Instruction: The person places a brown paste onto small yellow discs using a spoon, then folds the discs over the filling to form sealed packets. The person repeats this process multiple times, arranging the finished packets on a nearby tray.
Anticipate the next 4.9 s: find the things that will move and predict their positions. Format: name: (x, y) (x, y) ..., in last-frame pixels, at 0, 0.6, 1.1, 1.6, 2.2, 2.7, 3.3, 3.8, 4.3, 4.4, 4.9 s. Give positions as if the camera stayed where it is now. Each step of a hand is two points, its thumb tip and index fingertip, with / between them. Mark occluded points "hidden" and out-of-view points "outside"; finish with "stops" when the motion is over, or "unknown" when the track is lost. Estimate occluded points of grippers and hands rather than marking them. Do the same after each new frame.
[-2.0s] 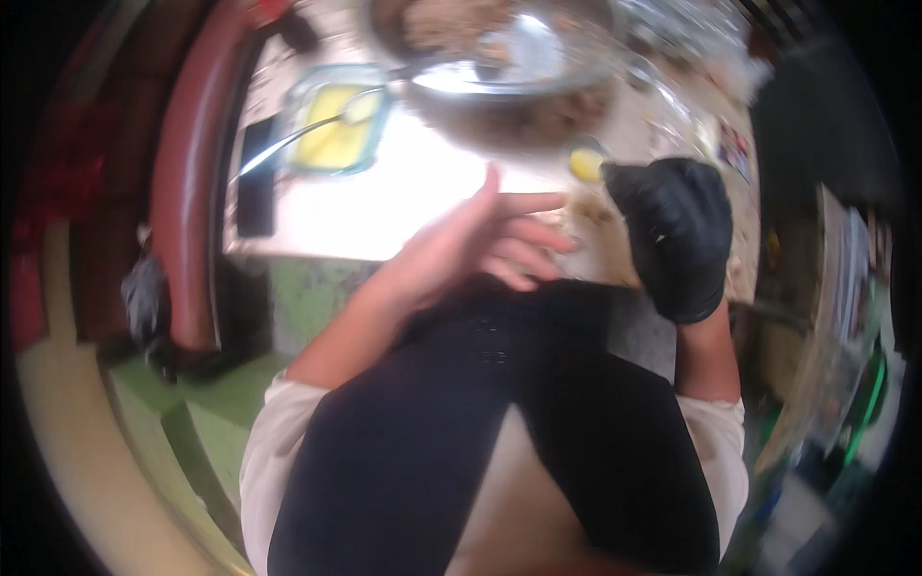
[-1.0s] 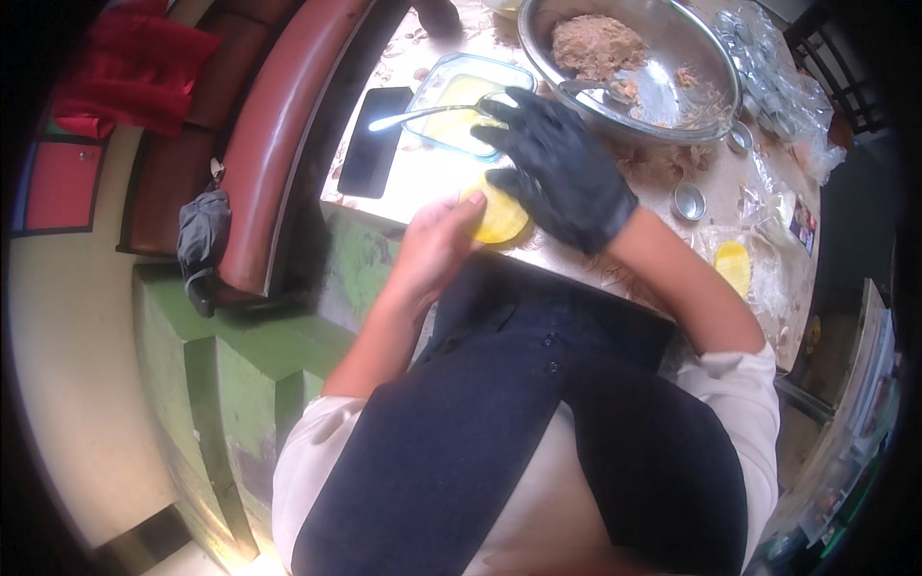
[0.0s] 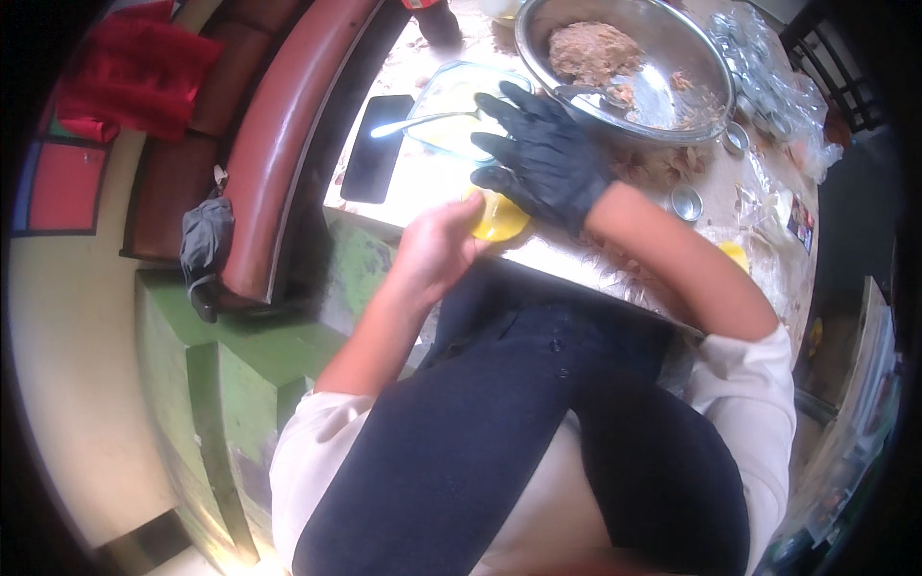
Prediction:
yellow dumpling wrapper: (498, 213) (548, 195) (604, 193) (645, 229) (680, 195) (684, 205) stops
metal spoon: (582, 92) (582, 92) (582, 92) (582, 92) (582, 92) (582, 92) hidden hidden hidden (617, 11) outside
left hand: (476, 192)/(495, 189) (515, 170)/(549, 169) (569, 160)/(607, 164) (622, 184)/(655, 200) (678, 167)/(662, 166) (658, 208)/(650, 180) (577, 63)/(561, 48) (586, 24)/(589, 19) outside (564, 4)/(590, 9) outside
right hand: (480, 180)/(476, 131) (543, 249)/(539, 192) (580, 263)/(586, 187) (637, 245)/(644, 178) (701, 190)/(701, 188) (707, 198)/(712, 191) (717, 153)/(694, 163) (695, 153)/(681, 154) (692, 166)/(680, 165) stops

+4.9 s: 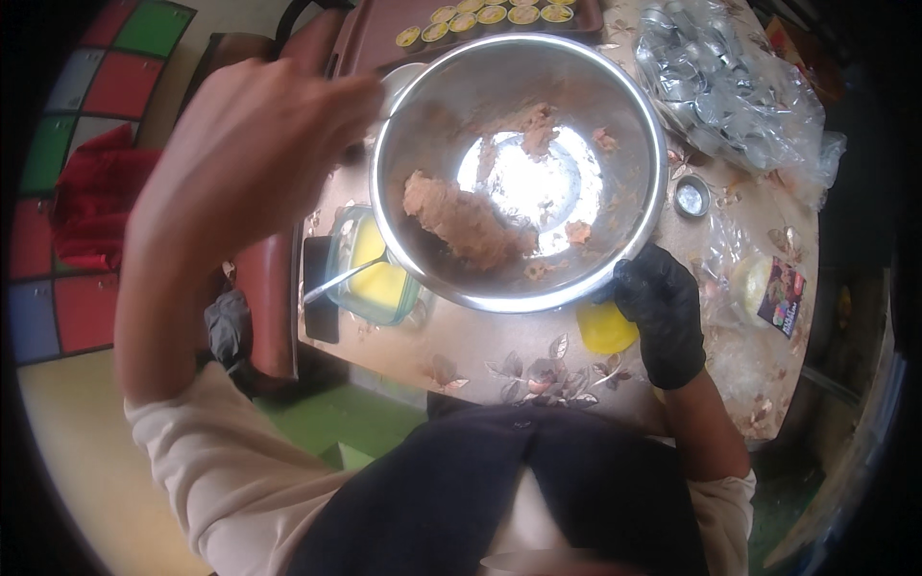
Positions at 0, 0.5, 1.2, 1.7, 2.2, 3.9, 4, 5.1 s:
large steel mixing bowl of paste: (519, 173) (520, 172) (523, 172) (513, 180) (511, 183) (514, 249) stops
metal spoon: (403, 98) (476, 124) (532, 168) (510, 264) (474, 208) (531, 318) (528, 323) (521, 332)
left hand: (351, 118)/(369, 111) (457, 129)/(453, 122) (517, 180)/(516, 161) (484, 276)/(478, 271) (435, 220)/(437, 223) (486, 308)/(492, 288) (493, 316)/(498, 295) (491, 328)/(489, 313)
right hand: (614, 274)/(603, 273) (611, 276)/(599, 266) (612, 271)/(599, 263) (617, 271)/(602, 255) (620, 268)/(607, 248) (727, 265)/(718, 235) (708, 288)/(706, 253) (588, 342)/(604, 305)

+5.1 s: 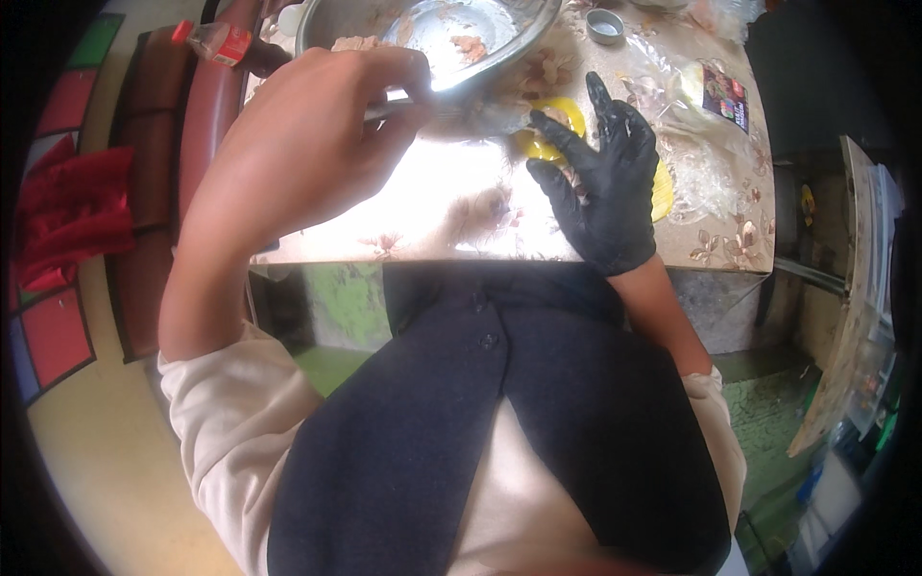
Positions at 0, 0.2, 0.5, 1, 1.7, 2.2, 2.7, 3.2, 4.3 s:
metal spoon: (447, 114) (457, 120) (453, 112) (471, 130) (366, 68) (367, 78) (367, 78) (367, 78) (394, 22)
left hand: (414, 110)/(411, 105) (412, 127)/(422, 109) (400, 136)/(411, 112) (417, 149)/(430, 129) (339, 74)/(333, 57) (345, 90)/(339, 60) (504, 133)/(510, 140) (521, 129)/(508, 129) (366, 30)/(358, 35)
right hand: (533, 164)/(539, 118) (544, 150)/(552, 113) (534, 154)/(542, 112) (549, 145)/(559, 102) (549, 154)/(570, 94) (590, 122)/(601, 126) (569, 108)/(582, 114) (578, 127)/(585, 112) (550, 91)/(545, 85)

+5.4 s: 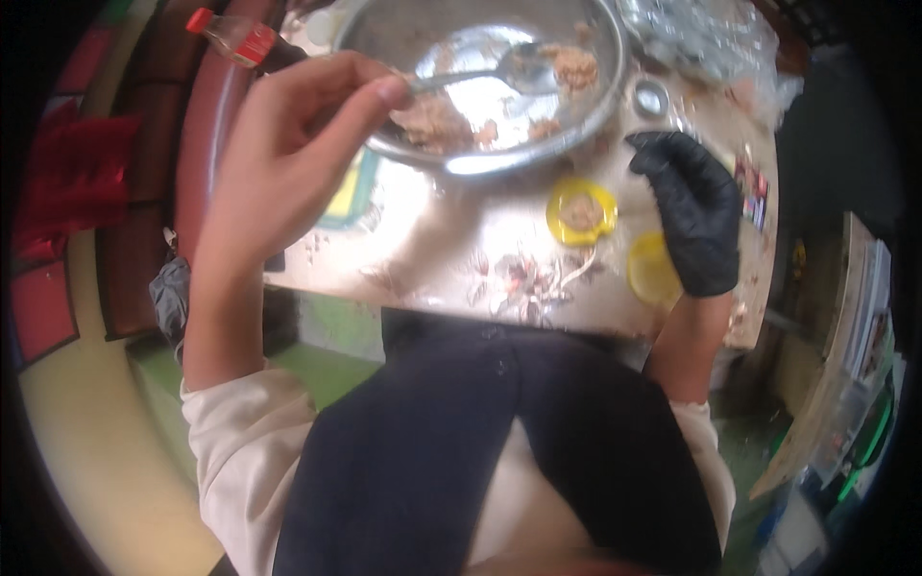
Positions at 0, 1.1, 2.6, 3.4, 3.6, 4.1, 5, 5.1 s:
metal spoon: (461, 76) (491, 223) (442, 135) (306, 77) (320, 104) (325, 104) (337, 98) (345, 101)
left hand: (407, 83)/(401, 98) (442, 253)/(436, 247) (413, 168)/(415, 134) (277, 47)/(274, 42) (297, 84)/(294, 69) (331, 109)/(324, 93) (403, 113)/(372, 69) (408, 119)/(361, 58)
right hand: (635, 163)/(631, 141) (587, 216)/(610, 202) (588, 220)/(591, 196) (579, 228)/(588, 186) (579, 229)/(585, 189) (602, 224)/(611, 189) (579, 229)/(587, 181) (586, 230)/(598, 179)

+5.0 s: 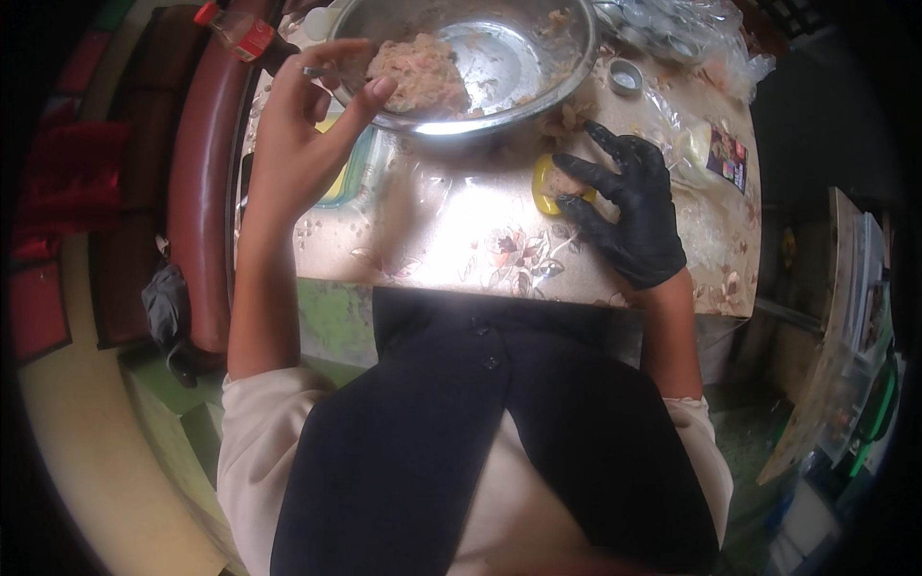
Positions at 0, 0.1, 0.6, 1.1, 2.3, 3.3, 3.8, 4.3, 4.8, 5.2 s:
metal spoon: (334, 76) (342, 78) (333, 41) (331, 74) stops
left hand: (394, 88)/(367, 52) (399, 93)/(356, 41) (351, 27)/(348, 39) (310, 68)/(264, 58) (533, 182)/(527, 188) (541, 185)/(539, 162) (541, 192)/(543, 167) (540, 189)/(541, 164) stops
right hand: (565, 203)/(569, 155) (572, 203)/(579, 152) (591, 199)/(594, 151) (590, 221)/(597, 148) (586, 171)/(589, 161) (570, 199)/(565, 133) (566, 207)/(568, 140) (569, 200)/(560, 125) (572, 201)/(569, 123) (568, 202)/(569, 125)

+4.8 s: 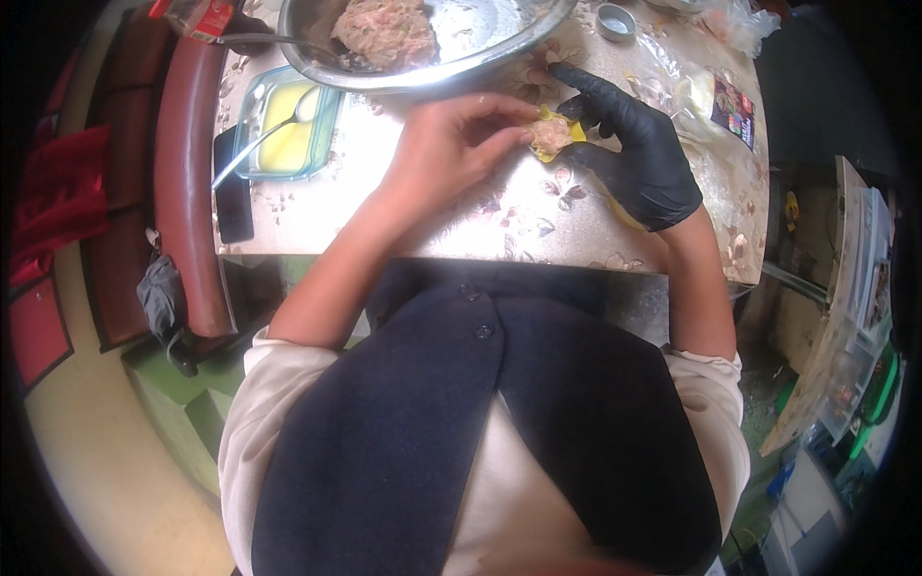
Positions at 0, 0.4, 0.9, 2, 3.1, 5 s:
left hand: (525, 135)/(528, 113) (527, 137)/(528, 116) (522, 136)/(523, 119) (519, 133)/(523, 104) (515, 136)/(516, 108) (506, 132)/(512, 106)
right hand: (561, 154)/(553, 69) (557, 155)/(553, 71) (554, 144)/(543, 90) (563, 134)/(551, 92) (540, 161)/(550, 94) (552, 172)/(547, 108)

